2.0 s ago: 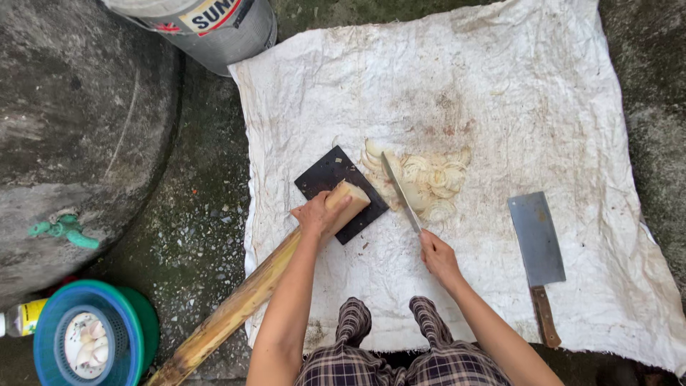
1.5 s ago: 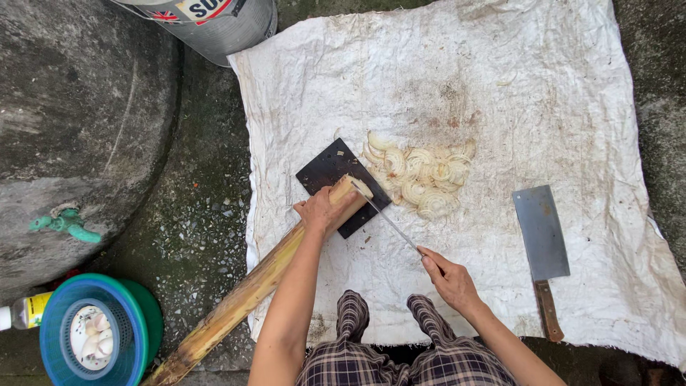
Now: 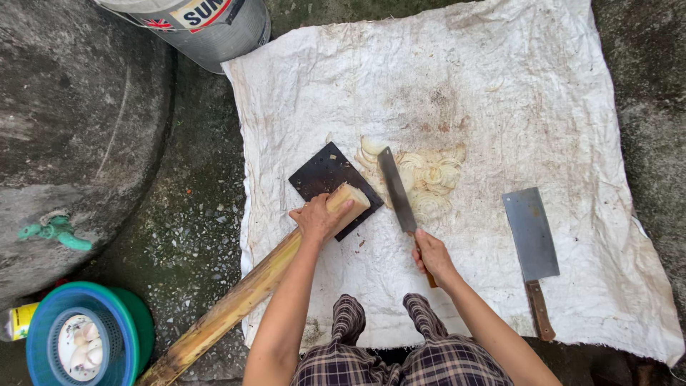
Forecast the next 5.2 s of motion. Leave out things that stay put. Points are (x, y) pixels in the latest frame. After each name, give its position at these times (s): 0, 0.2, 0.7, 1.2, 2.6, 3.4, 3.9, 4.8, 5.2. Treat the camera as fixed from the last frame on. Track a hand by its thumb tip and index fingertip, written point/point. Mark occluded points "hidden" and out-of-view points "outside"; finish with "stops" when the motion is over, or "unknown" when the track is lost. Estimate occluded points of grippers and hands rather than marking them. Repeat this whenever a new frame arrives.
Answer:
cleaver with orange handle and brass collar: (402, 207) (413, 203) (441, 194) (438, 201) (433, 219) (423, 203) (400, 188) (419, 232) (414, 218)
left hand: (352, 205)/(329, 197) (351, 202)/(327, 186) (395, 185)/(391, 176) (420, 205)/(415, 205) (398, 195)/(397, 195) (359, 192)/(359, 190) (399, 216)/(393, 219) (372, 191)/(372, 192) (348, 190)/(338, 180)
right hand: (416, 231)/(407, 239) (433, 241)/(439, 226) (464, 246)/(448, 236) (468, 256)/(446, 243) (470, 271)/(450, 259) (435, 252)/(432, 239) (433, 237)/(413, 230) (463, 275)/(442, 269) (454, 261)/(439, 262)

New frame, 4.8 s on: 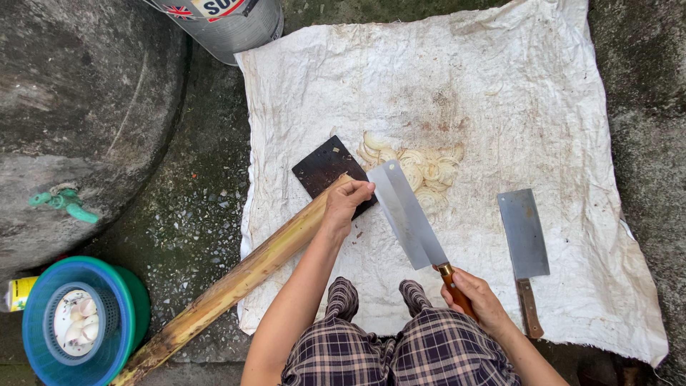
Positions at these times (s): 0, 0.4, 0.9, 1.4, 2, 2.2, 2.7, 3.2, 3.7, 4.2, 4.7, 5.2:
cleaver with orange handle and brass collar: (416, 229) (411, 216) (389, 216) (367, 199) (395, 230) (385, 222) (389, 223) (380, 193) (393, 239) (381, 201) (394, 215) (390, 216)
long banana stem: (240, 278) (242, 278) (241, 280) (239, 283) (239, 285) (240, 283) (243, 281) (252, 271) (250, 276) (264, 271) (250, 279) (250, 277)
left hand: (372, 186)/(371, 188) (349, 186)/(339, 176) (357, 198)/(331, 181) (361, 203)/(335, 190) (354, 204)/(333, 191) (354, 207)/(333, 190) (355, 204)/(332, 191) (357, 206)/(333, 191) (342, 225)/(331, 202) (362, 211)/(333, 184) (362, 194)/(335, 178) (365, 201)/(341, 187)
right hand: (456, 272)/(437, 267) (448, 259)/(434, 260) (423, 251)/(418, 234) (396, 228)/(394, 216) (435, 269)/(428, 251) (419, 254)/(413, 238) (416, 252)/(412, 237) (404, 224)/(401, 214) (416, 273)/(410, 265) (404, 235)/(398, 227) (429, 256)/(424, 236) (424, 258)/(419, 241)

